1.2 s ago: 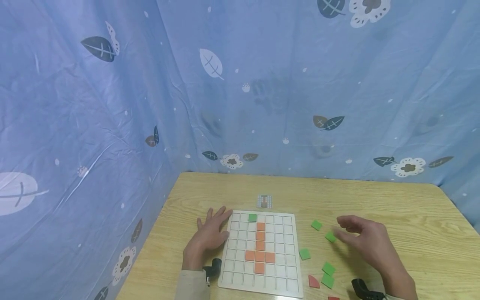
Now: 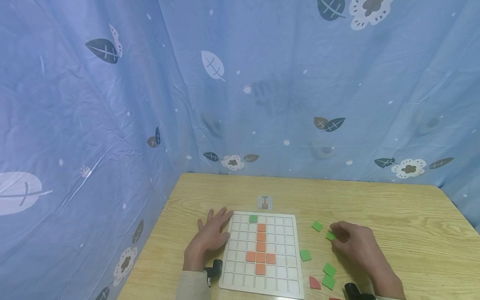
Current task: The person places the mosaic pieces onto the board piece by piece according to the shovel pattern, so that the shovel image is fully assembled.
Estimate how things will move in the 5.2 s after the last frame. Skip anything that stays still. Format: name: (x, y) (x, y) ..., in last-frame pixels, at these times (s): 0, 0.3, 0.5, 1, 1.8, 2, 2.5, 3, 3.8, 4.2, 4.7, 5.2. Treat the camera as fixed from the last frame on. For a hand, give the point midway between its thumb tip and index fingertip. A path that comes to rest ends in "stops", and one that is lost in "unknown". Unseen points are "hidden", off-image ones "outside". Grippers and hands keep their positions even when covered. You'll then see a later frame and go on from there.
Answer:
green square tile: (331, 236) (324, 229) (317, 226) (287, 217) (264, 217) stops
right hand: (334, 237) (328, 230) (321, 226) (291, 218) (267, 217) (265, 218) (262, 219) (274, 215) (325, 218) (333, 218) (330, 221) (325, 222)

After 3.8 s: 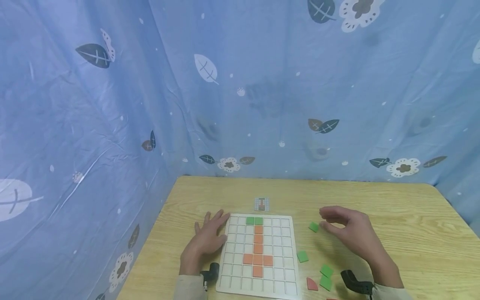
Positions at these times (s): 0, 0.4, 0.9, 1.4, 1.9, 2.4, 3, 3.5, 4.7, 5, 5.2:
green square tile: (314, 227) (314, 227) (314, 227) (314, 227) (314, 227) (314, 227) (315, 226) (312, 221) (275, 216) (271, 219) (269, 220)
right hand: (321, 219) (328, 218) (326, 221) (321, 223) (318, 226) (317, 227) (318, 226) (315, 220) (278, 216) (274, 217) (272, 219)

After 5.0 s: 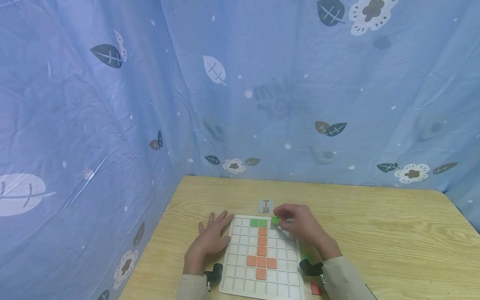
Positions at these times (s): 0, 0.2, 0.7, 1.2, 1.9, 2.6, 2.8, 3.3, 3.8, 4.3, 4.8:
green square tile: (331, 275) (331, 275) (331, 275) (331, 275) (331, 275) (331, 275) (332, 277) (335, 278) (335, 279) (335, 276) (318, 263)
right hand: (279, 220) (276, 221) (274, 223) (274, 223) (306, 236) (332, 271) (334, 277) (335, 279) (337, 281) (337, 280) (323, 266)

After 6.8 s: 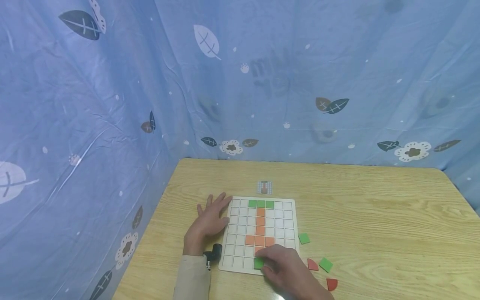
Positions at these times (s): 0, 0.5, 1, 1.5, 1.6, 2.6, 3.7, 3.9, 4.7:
green square tile: (325, 265) (325, 265) (325, 265) (325, 265) (325, 265) (326, 262) (286, 247) (280, 248) (272, 253)
right hand: (260, 266) (275, 264) (317, 267) (329, 267) (329, 267) (330, 264) (292, 249) (286, 250) (274, 255)

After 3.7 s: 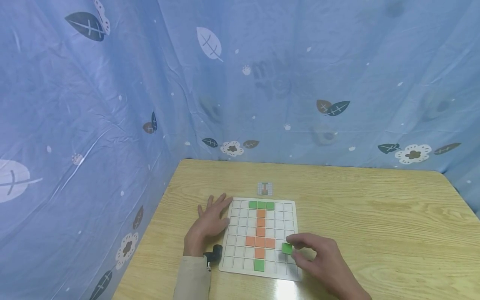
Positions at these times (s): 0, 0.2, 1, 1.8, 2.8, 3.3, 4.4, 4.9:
green square tile: (287, 248) (280, 249) (272, 254) stops
green square tile: (304, 239) (304, 239) (304, 239) (304, 239) (304, 239) (305, 240) (295, 240) (278, 244)
right hand: (292, 250) (286, 251) (274, 256) (282, 250) (307, 241) (308, 242) (299, 243) (282, 246)

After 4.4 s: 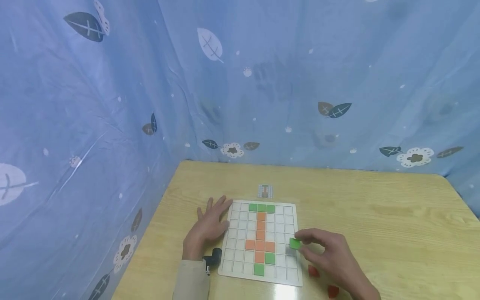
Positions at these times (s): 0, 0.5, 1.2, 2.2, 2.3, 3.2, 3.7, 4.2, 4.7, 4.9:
green square tile: (295, 243) (278, 248) (256, 252) (249, 255) stops
right hand: (300, 247) (282, 250) (256, 255) (251, 256) (251, 256) (301, 266) (307, 270) (312, 268) (309, 270) (307, 272)

